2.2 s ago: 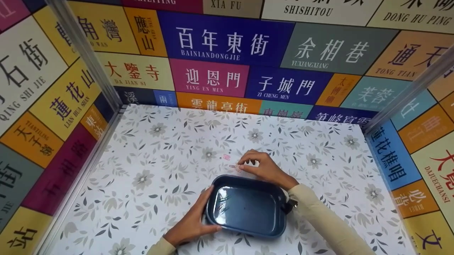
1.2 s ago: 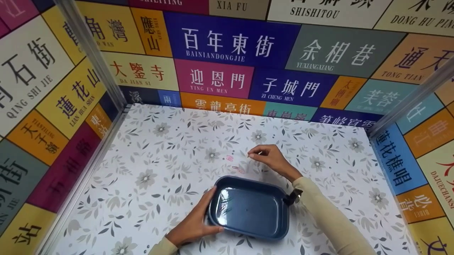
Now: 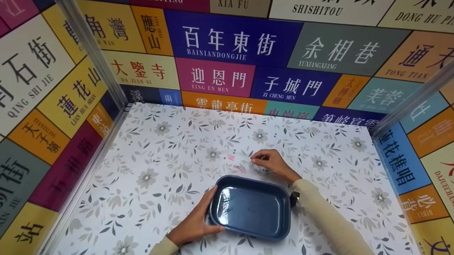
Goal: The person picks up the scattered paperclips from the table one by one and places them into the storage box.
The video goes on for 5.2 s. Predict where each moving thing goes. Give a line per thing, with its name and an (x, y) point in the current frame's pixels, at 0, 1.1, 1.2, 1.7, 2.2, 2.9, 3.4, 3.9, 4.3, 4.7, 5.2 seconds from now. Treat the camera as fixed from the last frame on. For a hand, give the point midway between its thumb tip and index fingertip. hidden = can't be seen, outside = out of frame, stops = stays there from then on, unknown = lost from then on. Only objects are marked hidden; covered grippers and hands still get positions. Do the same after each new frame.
red paperclip: (242, 170) (242, 170) (242, 170) (242, 170) (242, 169) (245, 169) (249, 170) (259, 165) (260, 162) (258, 161) (250, 166)
right hand: (256, 157) (250, 171) (249, 172) (249, 173) (249, 171) (253, 169) (256, 168) (264, 165) (267, 160) (266, 160) (257, 165)

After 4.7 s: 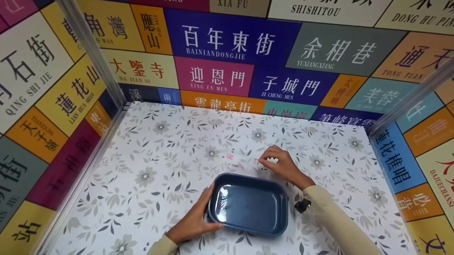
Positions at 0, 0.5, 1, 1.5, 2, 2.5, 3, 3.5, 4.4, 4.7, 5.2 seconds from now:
red paperclip: (257, 159) (248, 164) (237, 174) (228, 184) (224, 187) (223, 194) (223, 202) stops
right hand: (264, 159) (255, 164) (244, 172) (235, 181) (231, 185) (229, 192) (229, 199) (228, 201) (232, 187) (237, 178) (245, 164)

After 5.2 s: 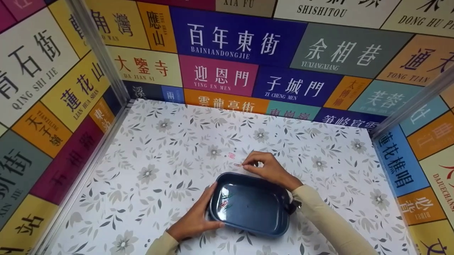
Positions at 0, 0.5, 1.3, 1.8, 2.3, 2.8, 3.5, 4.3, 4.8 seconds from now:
right hand: (247, 163) (255, 156) (253, 159) (252, 162) (246, 165) (244, 165) (244, 164) (242, 164) (246, 162)

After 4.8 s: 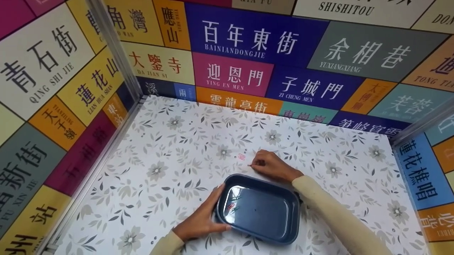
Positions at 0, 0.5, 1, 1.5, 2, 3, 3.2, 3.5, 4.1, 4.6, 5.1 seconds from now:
dark paperclip: (250, 165) (255, 154) (257, 155) (247, 173) (238, 187) (231, 206) (230, 208) (230, 210) stops
right hand: (256, 164) (262, 153) (265, 154) (255, 170) (245, 185) (239, 204) (239, 204) (237, 206) (241, 191) (244, 174) (247, 164)

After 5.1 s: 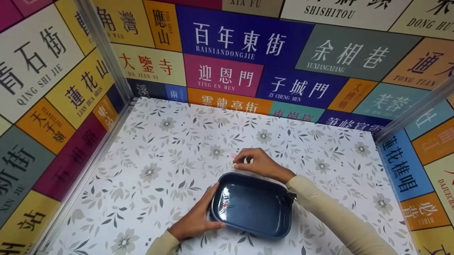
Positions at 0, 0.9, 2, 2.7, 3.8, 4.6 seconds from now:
pink paperclip: (233, 155) (233, 155) (233, 155) (234, 155) (239, 152) (243, 155)
right hand: (239, 162) (241, 153) (238, 152) (239, 153) (243, 150) (248, 154)

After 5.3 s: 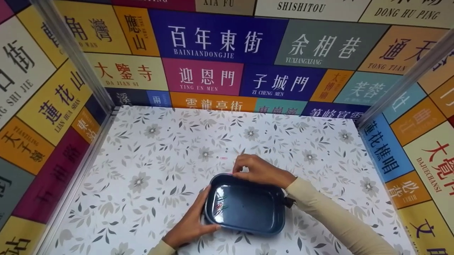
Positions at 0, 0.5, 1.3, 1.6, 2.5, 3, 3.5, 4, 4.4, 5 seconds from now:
pink paperclip: (231, 174) (230, 188) (232, 204) (232, 206) stops
right hand: (238, 173) (238, 187) (239, 201) (239, 202) (238, 199) (235, 185) (233, 170) (229, 165) (230, 160) (230, 157)

